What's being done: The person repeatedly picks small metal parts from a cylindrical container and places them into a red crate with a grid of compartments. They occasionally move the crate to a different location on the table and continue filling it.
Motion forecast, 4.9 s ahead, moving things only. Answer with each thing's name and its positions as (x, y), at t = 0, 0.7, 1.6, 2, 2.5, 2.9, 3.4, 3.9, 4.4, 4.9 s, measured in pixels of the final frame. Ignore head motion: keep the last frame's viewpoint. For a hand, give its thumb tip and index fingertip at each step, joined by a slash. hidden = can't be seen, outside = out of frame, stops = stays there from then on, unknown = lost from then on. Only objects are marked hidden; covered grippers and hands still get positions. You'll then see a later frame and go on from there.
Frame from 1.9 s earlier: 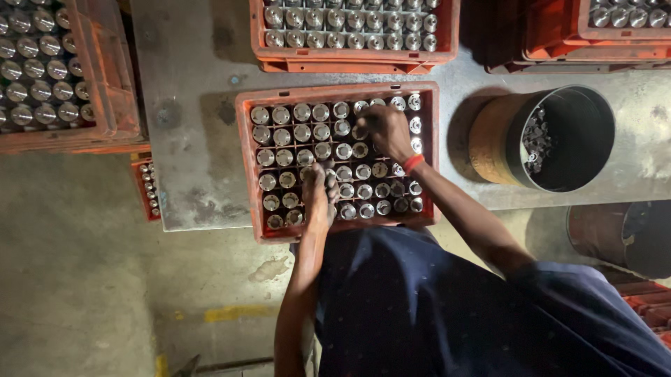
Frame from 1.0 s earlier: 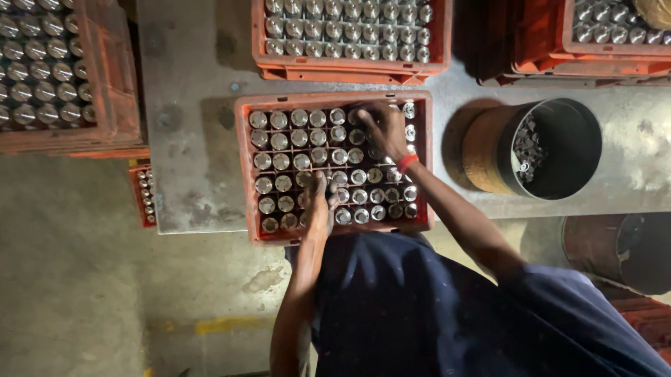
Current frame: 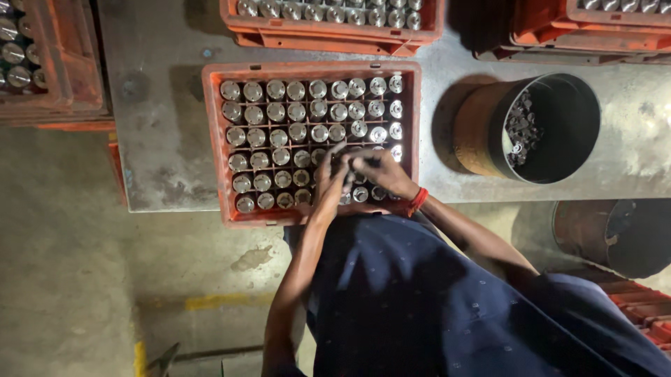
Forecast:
handful of small metal parts: hidden hidden hidden hidden (510, 102) (520, 111) (325, 166) (309, 166) (308, 173) (319, 180)
left hand: (343, 160)/(344, 149) (331, 153)/(338, 156) (316, 162)/(320, 161) (316, 186)/(320, 183) (320, 200)/(328, 198) (318, 188)/(324, 186) (320, 151)/(341, 149) (300, 143)/(315, 144) (300, 151)/(307, 149) (318, 158)/(328, 152)
right hand: (353, 163)/(349, 157) (358, 126)/(362, 118) (352, 99)/(356, 93) (550, 81)/(544, 86) (496, 96)/(500, 90) (531, 82)/(526, 95) (323, 171)/(326, 166) (366, 100)/(372, 92) (376, 96)/(379, 89) (376, 154)/(375, 148)

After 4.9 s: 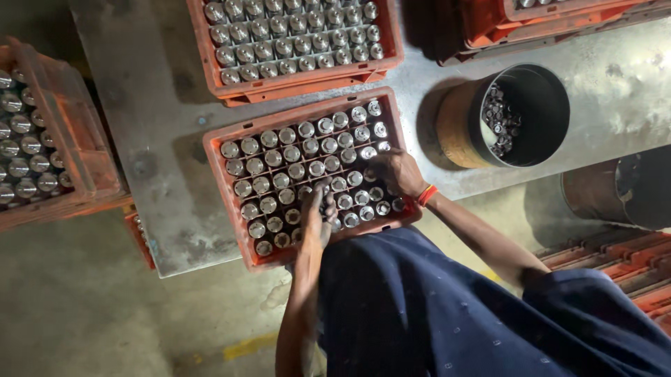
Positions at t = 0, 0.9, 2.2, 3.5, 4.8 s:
handful of small metal parts: (326, 207) (338, 192) (332, 187) (365, 186) (347, 189)
left hand: (320, 188)/(328, 179) (336, 177)/(341, 169) (319, 169)/(330, 169) (359, 174)/(360, 162) (343, 171)/(347, 171)
right hand: (373, 171)/(370, 166) (363, 154)/(362, 143) (361, 122)/(361, 116) (373, 177)/(368, 176) (382, 124)/(378, 120)

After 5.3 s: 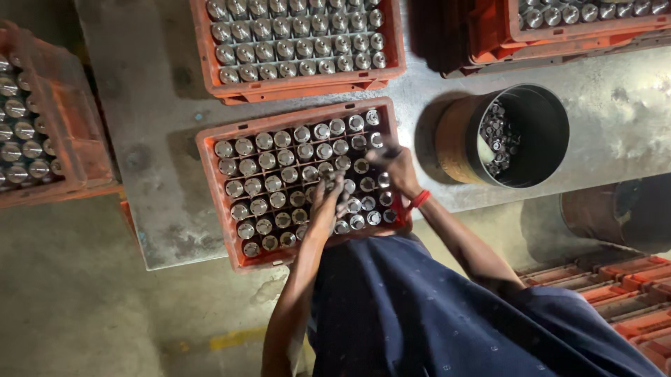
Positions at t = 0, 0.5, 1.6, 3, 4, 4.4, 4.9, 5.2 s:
beige cylindrical tapping block: (484, 150) (484, 150) (484, 146) (409, 142) (375, 93) (358, 122) (372, 129) (358, 110)
left hand: (341, 178)/(344, 176) (326, 181)/(331, 179) (209, 164)/(204, 172) (217, 167)/(211, 185) (223, 169)/(221, 183) stops
right hand: (368, 154)/(373, 142) (370, 105)/(396, 86) (515, 136)/(497, 117) (403, 148)/(418, 132) (368, 101)/(375, 76) (351, 118)/(353, 96) (363, 132)/(375, 108) (350, 117)/(356, 102)

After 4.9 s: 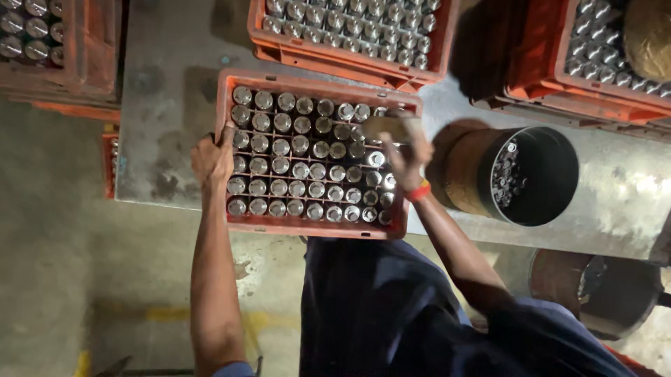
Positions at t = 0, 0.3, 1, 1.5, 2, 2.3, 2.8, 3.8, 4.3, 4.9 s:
beige cylindrical tapping block: (390, 130) (383, 106) (393, 152) (383, 180) (376, 180) (389, 197) (400, 208) (377, 218) (393, 212) (389, 222)
left hand: (231, 125)/(220, 142) (230, 125)/(222, 141) (236, 124)/(227, 142) (235, 120)/(228, 136) (236, 118)/(227, 135) (234, 118)/(225, 134) (232, 117)/(224, 133) (306, 186)/(300, 181) (325, 201)/(325, 190) (330, 217)/(328, 204)
right hand: (382, 129)/(401, 108) (374, 109)/(385, 95) (390, 156)/(402, 139) (382, 190)/(390, 171) (365, 191)/(379, 171) (375, 206)/(392, 185) (394, 217)/(418, 207) (372, 232)/(392, 217) (393, 214)/(415, 197) (387, 224)/(407, 208)

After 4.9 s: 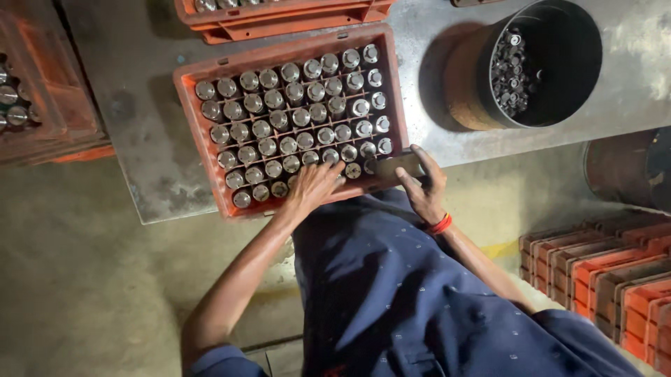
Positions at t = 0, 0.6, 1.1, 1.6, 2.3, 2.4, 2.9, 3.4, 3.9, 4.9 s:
beige cylindrical tapping block: (399, 167) (386, 170) (385, 157) (365, 155) (366, 167) (342, 179) (362, 140) (363, 114) (349, 88) (313, 56)
left hand: (344, 178)/(338, 167) (351, 175)/(352, 169) (359, 165)/(357, 153) (235, 145)/(209, 151) (222, 134)/(204, 134) (222, 137)/(205, 137) (243, 162)/(221, 162) (239, 164)/(220, 163) (236, 166)/(218, 165) (232, 168)/(218, 166)
right hand: (399, 169)/(414, 146) (386, 186)/(374, 171) (387, 168)/(404, 143) (366, 169)/(363, 148) (360, 184)/(360, 167) (346, 192)/(339, 177) (356, 159)/(357, 133) (355, 132)/(357, 110) (340, 100)/(342, 73) (317, 68)/(310, 38)

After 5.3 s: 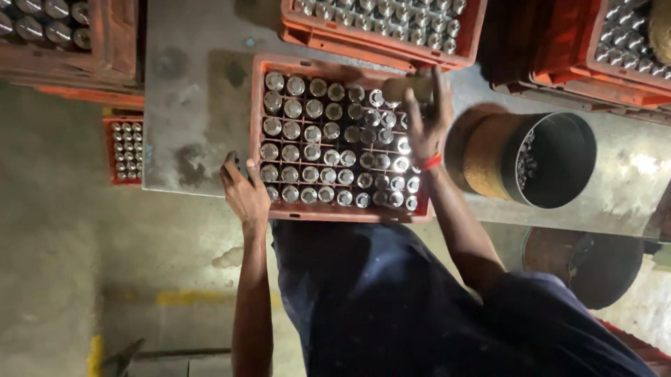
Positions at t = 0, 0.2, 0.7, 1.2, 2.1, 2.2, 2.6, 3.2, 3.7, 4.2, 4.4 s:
beige cylindrical tapping block: (409, 90) (396, 106) (405, 112) (399, 130) (364, 74) (340, 78) (348, 101) (359, 117) (357, 111) (322, 159) (354, 152)
left hand: (250, 159)/(234, 154) (249, 159)/(232, 153) (248, 158)/(233, 153) (252, 158)/(237, 151) (265, 161)/(250, 153) (265, 162)/(251, 153) (265, 160)/(251, 153) stops
right hand: (401, 101)/(421, 77) (385, 121)/(396, 97) (395, 127)/(406, 100) (393, 134)/(409, 110) (350, 79)/(364, 58) (333, 83)/(340, 60) (340, 115)/(348, 88) (345, 126)/(357, 105) (343, 122)/(355, 96) (329, 166)/(325, 147) (348, 163)/(358, 139)

